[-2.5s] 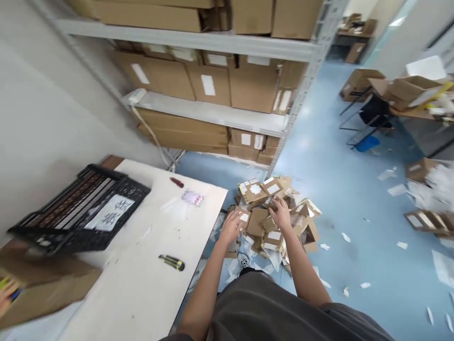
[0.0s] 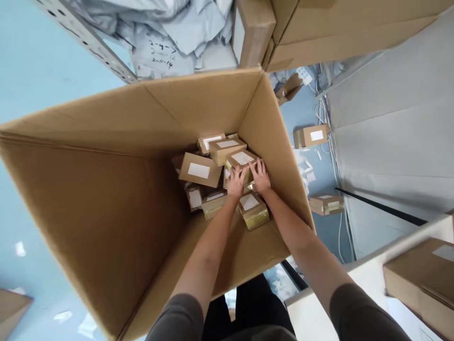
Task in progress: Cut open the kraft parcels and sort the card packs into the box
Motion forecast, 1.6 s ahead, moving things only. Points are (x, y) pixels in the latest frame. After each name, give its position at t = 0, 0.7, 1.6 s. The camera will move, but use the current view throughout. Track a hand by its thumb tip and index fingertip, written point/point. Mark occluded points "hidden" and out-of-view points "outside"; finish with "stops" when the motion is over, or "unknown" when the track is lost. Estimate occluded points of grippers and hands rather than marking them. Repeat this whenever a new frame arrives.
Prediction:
small taped kraft parcel: (243, 165) (232, 208) outside
left hand: (242, 185)/(246, 167) (229, 224)/(228, 192) outside
right hand: (255, 182)/(249, 162) (249, 212)/(238, 184) outside

